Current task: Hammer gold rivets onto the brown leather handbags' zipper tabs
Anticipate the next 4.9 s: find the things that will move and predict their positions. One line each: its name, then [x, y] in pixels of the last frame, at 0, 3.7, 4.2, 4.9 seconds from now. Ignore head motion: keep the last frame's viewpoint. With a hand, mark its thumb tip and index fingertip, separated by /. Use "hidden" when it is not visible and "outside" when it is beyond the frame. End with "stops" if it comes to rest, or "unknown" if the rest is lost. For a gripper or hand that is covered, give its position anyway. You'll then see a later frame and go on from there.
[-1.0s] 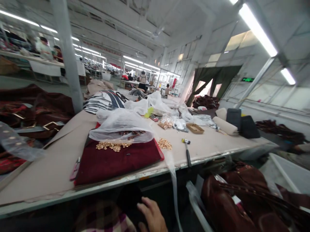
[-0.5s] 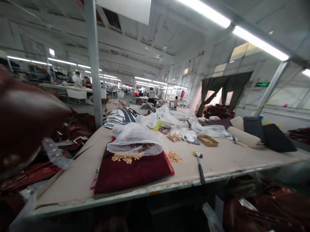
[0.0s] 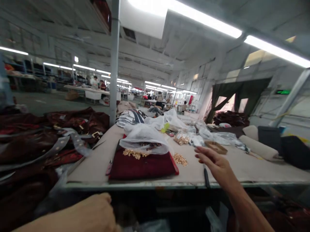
right hand: [197, 156]/[194, 151] [159, 151]/[157, 151] [152, 146]/[150, 146] [99, 215]/[103, 209]

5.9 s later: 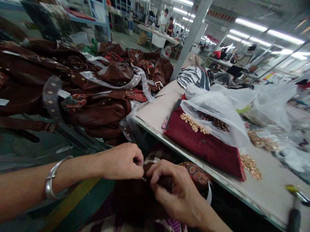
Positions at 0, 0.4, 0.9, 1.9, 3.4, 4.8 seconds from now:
hammer with yellow head and black handle: [295, 209] [295, 209] [295, 209] [295, 209] outside [265, 188]
brown leather handbag: [143, 197] [142, 196] [142, 194] [178, 157] [179, 147] [176, 149]
brown leather zipper tab: [164, 180] [167, 177] [164, 175] [202, 165] [206, 156] [206, 156]
left hand: [139, 172]/[138, 176] [138, 170]/[137, 178] [137, 175]/[136, 177] [168, 137]/[162, 133] [182, 151]/[200, 150] [186, 157]/[200, 151]
right hand: [161, 190]/[154, 190] [162, 185]/[157, 189] [153, 184]/[150, 184] [192, 164]/[193, 150] [304, 222]/[297, 219] [274, 206]/[282, 205]

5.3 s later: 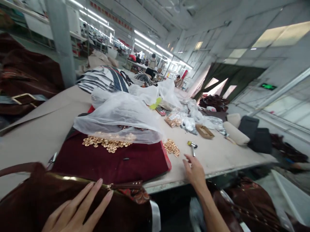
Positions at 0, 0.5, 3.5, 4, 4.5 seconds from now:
brown leather handbag: [71, 230] outside outside outside hidden
right hand: [185, 160]/[184, 155] [169, 153]/[168, 154] outside/[144, 228] [113, 153]/[111, 153] [121, 164]/[119, 165]

